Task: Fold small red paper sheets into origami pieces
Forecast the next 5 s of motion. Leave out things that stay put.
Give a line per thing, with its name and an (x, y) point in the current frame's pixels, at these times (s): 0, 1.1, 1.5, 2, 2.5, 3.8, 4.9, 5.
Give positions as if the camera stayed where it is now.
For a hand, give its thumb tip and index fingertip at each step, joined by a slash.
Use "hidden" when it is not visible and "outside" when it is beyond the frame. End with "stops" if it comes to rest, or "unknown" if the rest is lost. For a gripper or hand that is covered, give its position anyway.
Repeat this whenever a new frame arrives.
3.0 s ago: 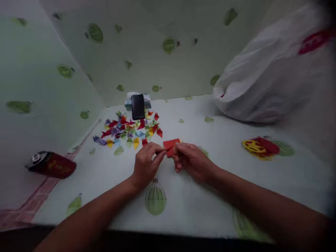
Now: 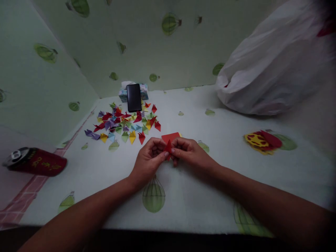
right hand: (168, 150)/(175, 153) (168, 150)/(174, 153) (168, 152)/(173, 156) (169, 150)/(174, 154) (170, 148)/(174, 154) (169, 148)/(174, 154) (168, 154)/(174, 162) (168, 154)/(174, 161)

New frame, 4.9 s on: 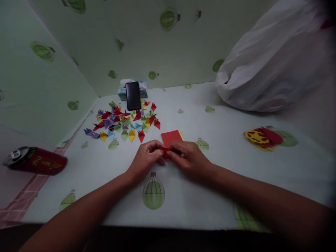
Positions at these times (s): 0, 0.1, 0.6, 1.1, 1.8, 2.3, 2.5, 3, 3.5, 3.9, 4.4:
left hand: (164, 152)/(166, 151) (164, 153)/(166, 151) (167, 147)/(165, 146) (168, 148)/(164, 149) (171, 152)/(168, 152) (167, 145)/(168, 151) (167, 145)/(167, 151) (167, 147)/(167, 150) (167, 152)/(168, 155) (166, 151)/(167, 154) (166, 145)/(162, 140)
right hand: (167, 152)/(173, 159) (168, 152)/(174, 159) (169, 147)/(173, 156) (170, 144)/(175, 150) (171, 146)/(173, 150) (171, 148)/(171, 151) (170, 148)/(172, 152) (167, 150)/(172, 152) (170, 149)/(172, 153) stops

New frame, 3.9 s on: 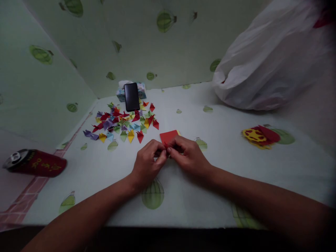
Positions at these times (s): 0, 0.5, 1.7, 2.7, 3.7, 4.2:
left hand: (165, 151)/(166, 154) (164, 145)/(161, 140) (166, 154)/(166, 147) (157, 138)/(166, 143) (168, 153)/(172, 145) (163, 145)/(161, 145)
right hand: (169, 149)/(172, 153) (170, 150)/(169, 155) (169, 150)/(170, 155) (170, 146)/(175, 149) (169, 146)/(175, 149) (169, 144)/(169, 139)

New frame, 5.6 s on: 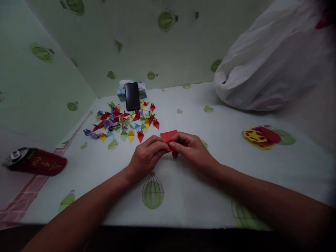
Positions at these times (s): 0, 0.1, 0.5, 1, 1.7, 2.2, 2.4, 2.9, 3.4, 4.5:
small red folded origami paper: (170, 145) (170, 145) (169, 146) (169, 147) (169, 146) (167, 147) (166, 147) (168, 146) (163, 148) (165, 148)
left hand: (168, 150)/(171, 151) (168, 151)/(172, 151) (166, 145)/(166, 145) (165, 147)/(163, 146) (167, 147)/(165, 146) (166, 148)/(167, 143) (165, 148)/(167, 143) (164, 148)/(165, 149) (163, 148)/(165, 151) (160, 145)/(164, 146)

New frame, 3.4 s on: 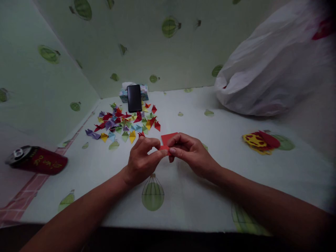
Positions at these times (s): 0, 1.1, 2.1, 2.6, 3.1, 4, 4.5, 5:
right hand: (168, 150)/(170, 149) (171, 148)/(171, 151) (172, 147)/(172, 150) (169, 148)/(171, 150) (168, 149)/(169, 150) (172, 142)/(174, 146) (167, 150)/(170, 145) (168, 148)/(171, 151)

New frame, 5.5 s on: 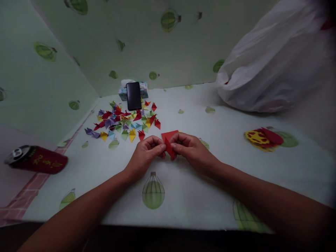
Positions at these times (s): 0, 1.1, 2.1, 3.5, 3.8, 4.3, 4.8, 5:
right hand: (169, 144)/(172, 148) (167, 148)/(166, 145) (169, 147)/(168, 148) (167, 147)/(169, 148) (168, 147)/(170, 141) (171, 146)/(172, 151) (168, 147)/(168, 147) (168, 146)/(170, 149)

